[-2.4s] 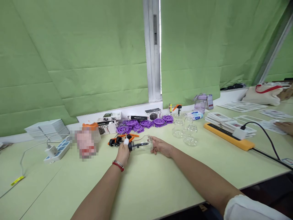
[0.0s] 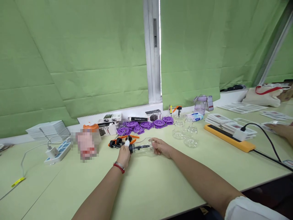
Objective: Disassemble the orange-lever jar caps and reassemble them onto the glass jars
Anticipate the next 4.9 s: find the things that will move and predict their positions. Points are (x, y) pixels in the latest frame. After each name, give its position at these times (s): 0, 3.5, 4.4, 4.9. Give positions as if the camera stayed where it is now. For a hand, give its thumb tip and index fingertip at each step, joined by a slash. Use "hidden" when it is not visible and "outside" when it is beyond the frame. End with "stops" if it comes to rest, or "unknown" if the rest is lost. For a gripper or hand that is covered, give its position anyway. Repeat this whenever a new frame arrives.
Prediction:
glass jar: (145, 147) (144, 147) (146, 149) (155, 137)
black cap with orange lever: (132, 148) (131, 147) (131, 145) (151, 126)
left hand: (129, 139)/(133, 146) (129, 139)/(130, 146) (129, 138)/(131, 144) (127, 146)/(128, 138)
right hand: (151, 142)/(149, 142) (150, 142)/(147, 138) (148, 155)/(146, 141) (153, 143)/(157, 133)

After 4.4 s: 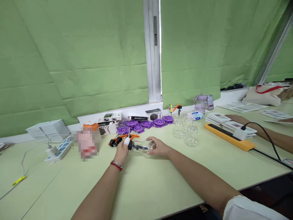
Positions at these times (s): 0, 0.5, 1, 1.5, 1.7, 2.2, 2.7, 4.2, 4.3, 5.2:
glass jar: (146, 148) (155, 136) (156, 131) stops
black cap with orange lever: (131, 144) (151, 125) (156, 120) stops
glass jar: (178, 130) (178, 130) (178, 130) (178, 130) (178, 129) (177, 128) (170, 126) (148, 144) stops
black cap with orange lever: (130, 136) (130, 139) (132, 141) (135, 142) stops
left hand: (130, 137)/(131, 143) (127, 145)/(128, 137) (131, 149)/(137, 144) (133, 149)/(138, 140) (134, 149)/(137, 141) (137, 150)/(134, 142) (135, 148)/(136, 140) stops
right hand: (148, 154)/(146, 140) (154, 142)/(157, 132) (158, 135)/(162, 128) (162, 134)/(159, 127) (167, 130)/(169, 120) (171, 132)/(185, 125) (167, 131)/(174, 123) (152, 150)/(151, 135) (152, 148)/(151, 136) (153, 142)/(150, 138)

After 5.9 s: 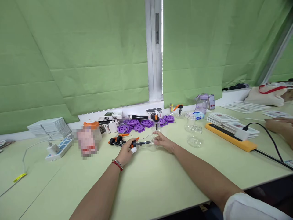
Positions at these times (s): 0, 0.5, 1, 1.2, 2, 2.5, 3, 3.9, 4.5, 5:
right hand: (154, 141)/(152, 134) (154, 142)/(152, 134) (154, 139)/(152, 135) (154, 141)/(151, 137) (156, 134)/(153, 141) (154, 138)/(151, 139) (154, 142)/(151, 135) (154, 136)/(150, 140) (154, 136)/(151, 141) (154, 139)/(151, 139)

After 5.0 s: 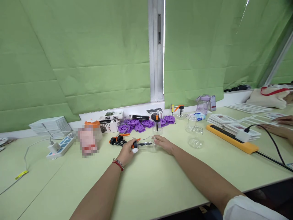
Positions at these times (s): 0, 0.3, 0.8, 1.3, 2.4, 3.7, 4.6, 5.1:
glass jar: (149, 144) (149, 144) (149, 144) (149, 144) (147, 142) (155, 133) (148, 130) (148, 130)
black cap with orange lever: (136, 144) (136, 144) (136, 144) (135, 144) (135, 142) (154, 122) (147, 120) (147, 120)
glass jar: (196, 139) (196, 139) (196, 139) (196, 139) (196, 139) (196, 139) (196, 139) (180, 136)
black cap with orange lever: (120, 139) (120, 139) (120, 139) (120, 139) (120, 139) (136, 148) (134, 146) (133, 146)
left hand: (137, 149)/(138, 140) (137, 149)/(139, 140) (137, 150)/(139, 140) (136, 149)/(138, 140) (134, 146)/(138, 137) (137, 150)/(144, 149) (136, 151)/(136, 142) (136, 150)/(134, 141)
right hand: (154, 139)/(151, 139) (154, 137)/(151, 138) (155, 136)/(152, 141) (153, 143)/(151, 137) (151, 145)/(148, 134) (155, 138)/(159, 132) (174, 127)/(174, 118) (177, 129)/(175, 122)

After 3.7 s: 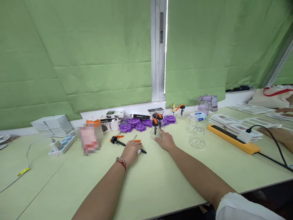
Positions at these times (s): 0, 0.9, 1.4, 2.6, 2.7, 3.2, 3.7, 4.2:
glass jar: (156, 133) (149, 129) stops
black cap with orange lever: (155, 122) (148, 120) stops
glass jar: (197, 139) (197, 139) (182, 136) (156, 138) (154, 138) (147, 143) (145, 144) (145, 145)
black cap with orange lever: (137, 147) (135, 145) (134, 145) (131, 142) (131, 142) (135, 143) (133, 144) (133, 145)
left hand: (138, 149)/(145, 148) (137, 150)/(137, 141) (137, 149)/(135, 140) (131, 146)/(132, 140) (131, 147)/(133, 140) (136, 147)/(138, 139) (132, 137)/(132, 141) (133, 139)/(133, 139)
right hand: (156, 137)/(160, 131) (175, 127)/(176, 118) (178, 129)/(177, 122) (168, 141)/(158, 131) (165, 142)/(155, 131) (154, 148)/(149, 135) (152, 151)/(148, 139) (152, 150)/(148, 140)

